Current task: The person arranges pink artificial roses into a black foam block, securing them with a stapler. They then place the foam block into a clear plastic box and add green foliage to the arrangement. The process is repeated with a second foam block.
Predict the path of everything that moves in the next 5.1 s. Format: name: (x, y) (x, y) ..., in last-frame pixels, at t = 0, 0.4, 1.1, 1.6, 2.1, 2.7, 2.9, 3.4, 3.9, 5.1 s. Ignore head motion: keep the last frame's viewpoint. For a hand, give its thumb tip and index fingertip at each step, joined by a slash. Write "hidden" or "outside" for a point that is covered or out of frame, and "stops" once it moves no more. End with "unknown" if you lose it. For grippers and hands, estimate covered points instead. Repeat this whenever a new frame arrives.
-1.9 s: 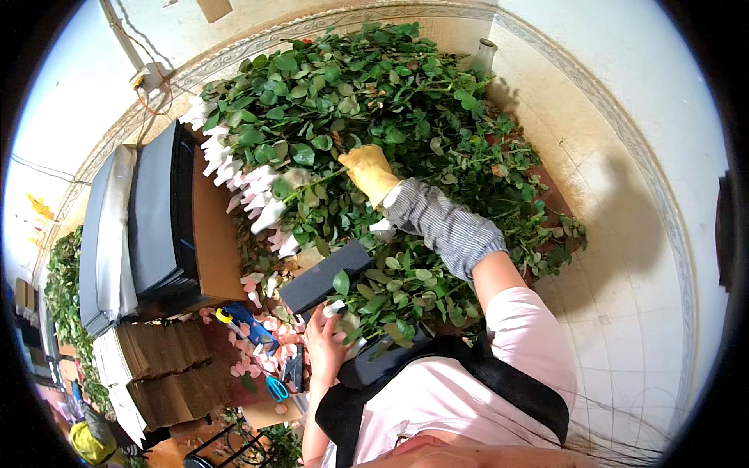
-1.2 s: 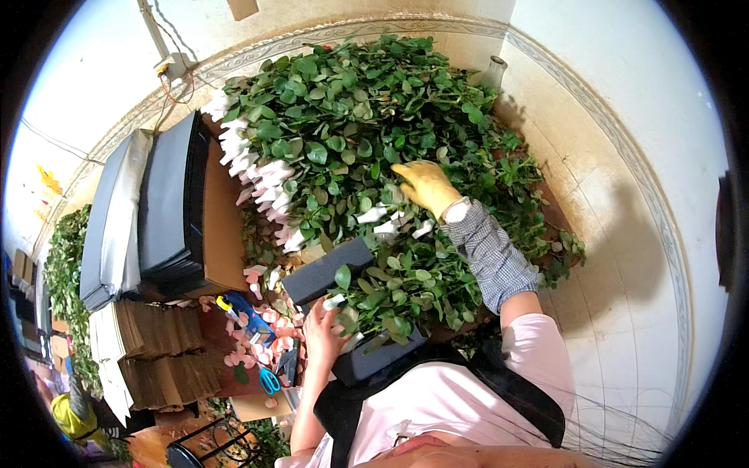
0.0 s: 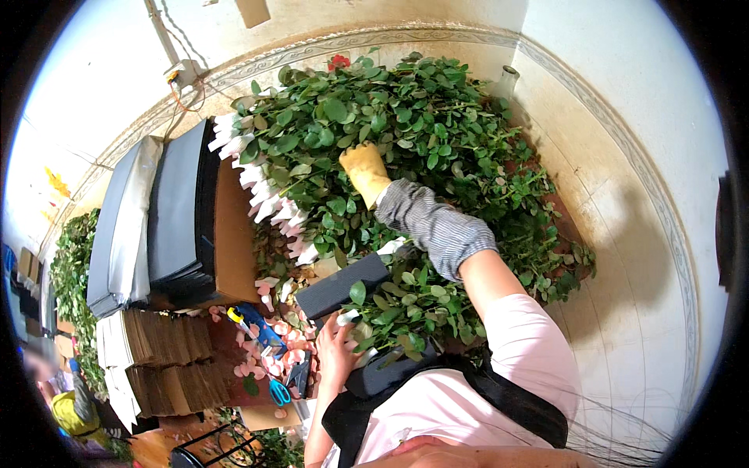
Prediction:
bunch of pink roses: hidden hidden hidden hidden hidden hidden hidden (362, 123) (396, 230) (390, 314)
white foam net sleeves: hidden hidden hidden hidden hidden hidden hidden hidden (330, 262) (334, 329)
bunch of leafy roses with netted buds: hidden (291, 104) (281, 111) (322, 173) (364, 214) (371, 239) (371, 239) hidden hidden hidden
left hand: (360, 351)/(352, 326) (354, 352)/(352, 330) (355, 354)/(350, 333) (360, 346)/(351, 323) (355, 350)/(347, 327) (354, 353)/(345, 327) (353, 350)/(346, 324) (363, 347)/(354, 325) (366, 344)/(352, 322) (342, 353)/(333, 344)
right hand: (355, 167)/(350, 160) (305, 69)/(303, 41) (332, 90)/(317, 72) (356, 151)/(342, 138) (399, 184)/(395, 178) (411, 241)/(402, 225) (419, 211)/(409, 202) (435, 132)/(439, 112) (486, 198)/(460, 190) (439, 278)/(428, 256)

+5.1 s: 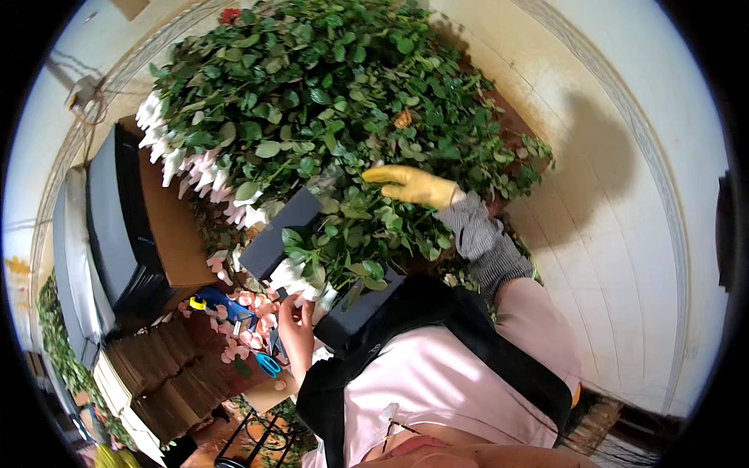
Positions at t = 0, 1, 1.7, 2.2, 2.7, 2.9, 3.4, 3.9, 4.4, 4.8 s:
bunch of pink roses: (342, 246) (333, 245) (331, 234) (324, 223) (327, 225) (327, 222) (302, 244) stops
white foam net sleeves: (293, 278) (295, 270) (298, 268) (291, 270) (256, 325) (307, 294) (297, 394) hidden hidden hidden
left hand: (308, 302)/(296, 295) (294, 299)/(293, 301) (302, 278)/(298, 285) (293, 282)/(286, 283) (243, 317)/(245, 314) (289, 269)/(284, 276) (296, 384)/(281, 389) (333, 309)/(311, 301) (332, 307)/(312, 300) (321, 307)/(306, 301)
right hand: (383, 194)/(365, 174) (338, 282)/(337, 269) (333, 266)/(331, 254) (326, 249)/(329, 239) (321, 247)/(325, 241) (318, 246)/(325, 238) (317, 265)/(306, 256) (332, 285)/(332, 276) (330, 290)/(318, 281) (344, 285)/(324, 280)

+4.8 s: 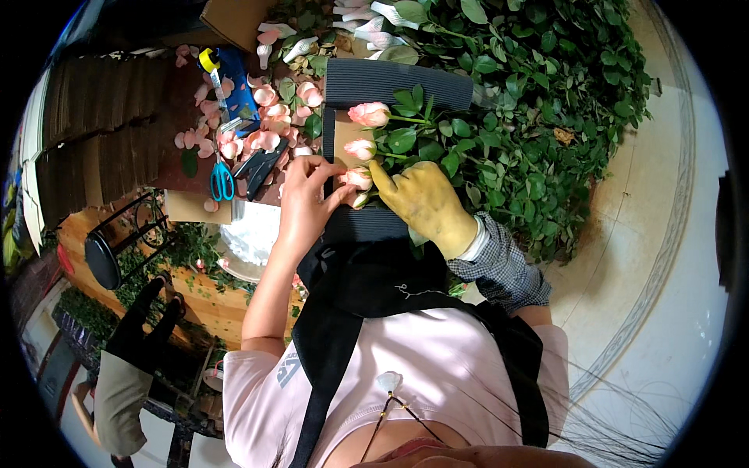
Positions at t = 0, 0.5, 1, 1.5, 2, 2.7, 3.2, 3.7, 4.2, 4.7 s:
left hand: (348, 187)/(340, 168) (350, 188)/(351, 178) (347, 170)/(337, 161) (289, 156)/(288, 154) (335, 163)/(337, 154) (357, 190)/(354, 164) (342, 179)/(340, 160) (331, 180)/(331, 174) (366, 176)/(360, 166) (350, 145)/(334, 124)
right hand: (392, 190)/(377, 164) (384, 184)/(378, 161) (378, 183)/(375, 159) (376, 185)/(375, 163) (377, 188)/(376, 164) (380, 153)/(387, 149) (377, 175)/(382, 153) (378, 181)/(378, 149) (383, 172)/(384, 148) (386, 148)/(387, 131)

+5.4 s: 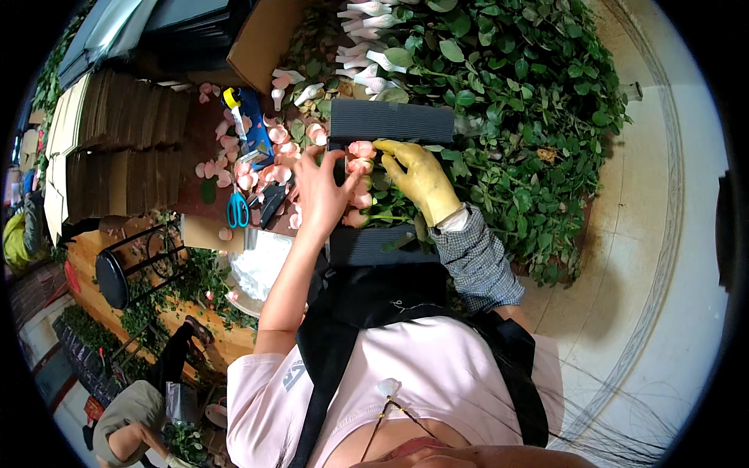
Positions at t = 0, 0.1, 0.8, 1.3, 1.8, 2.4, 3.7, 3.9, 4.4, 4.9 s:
left hand: (356, 169)/(338, 152) (360, 166)/(345, 149) (305, 175)/(306, 171) (304, 194)/(301, 191) (350, 166)/(344, 157) (345, 163)/(343, 151) (342, 165)/(336, 157) (349, 166)/(349, 155) (348, 163)/(348, 155) (351, 161)/(348, 147)
right hand: (385, 157)/(381, 143) (387, 157)/(381, 142) (385, 162)/(377, 142) (384, 165)/(379, 140) (390, 169)/(385, 146) (395, 170)/(388, 148) (388, 169)/(380, 147) stops

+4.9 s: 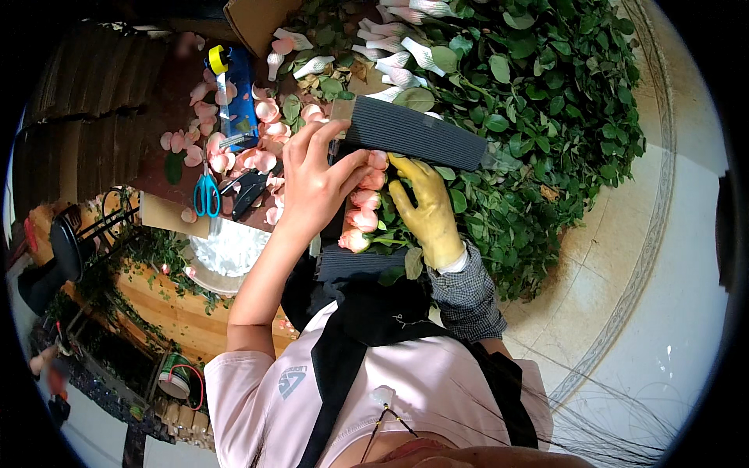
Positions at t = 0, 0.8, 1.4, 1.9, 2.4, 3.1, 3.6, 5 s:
brown cardboard piece: hidden hidden hidden hidden (89, 123) (88, 168) (400, 204) (356, 183)
bunch of pink roses: (407, 175) (400, 173) (406, 176) (415, 191) (415, 191) (415, 191) hidden hidden
left hand: (358, 167)/(359, 152) (284, 192)/(277, 194) (353, 234)/(356, 209) (208, 166)/(206, 147) (96, 143)/(80, 135) (103, 173)/(69, 153) (303, 208)/(300, 190) (351, 210)/(370, 161)
right hand: (396, 182)/(394, 157) (386, 184)/(385, 155) (383, 207)/(387, 151) (405, 214)/(413, 172) (432, 231)/(442, 199) (425, 249)/(437, 217) (413, 212)/(409, 202) (378, 260)/(394, 257)

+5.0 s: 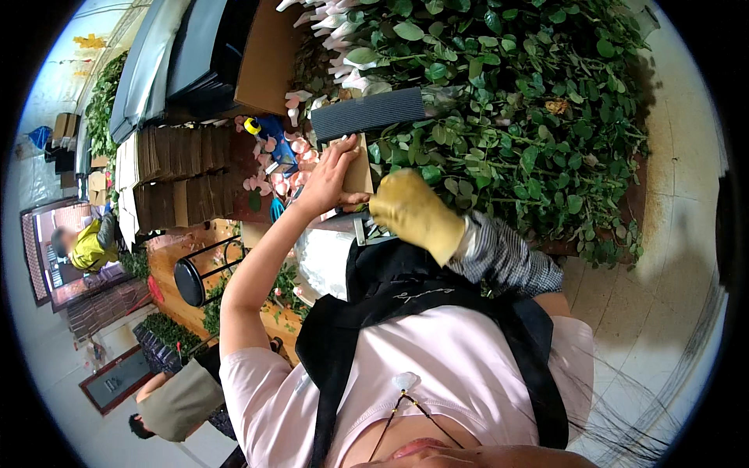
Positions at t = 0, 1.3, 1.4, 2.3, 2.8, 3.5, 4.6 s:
black corrugated wrapper: (380, 164) (384, 168) (383, 167) (371, 170) stops
black stapler: (302, 203) (302, 203) (302, 203) (302, 203) (311, 194) (343, 205) (334, 223)
left hand: (364, 192)/(358, 151) (368, 192)/(351, 169) (368, 192)/(351, 170) (324, 194)/(319, 191) (314, 212)/(302, 195) (342, 226)/(337, 197) (318, 221)/(322, 203)
right hand: (374, 218)/(383, 211) (426, 167)/(425, 148) (425, 163)/(423, 145) (376, 184)/(362, 173) (375, 185)/(363, 174) (373, 185)/(362, 173) (378, 180)/(371, 171)

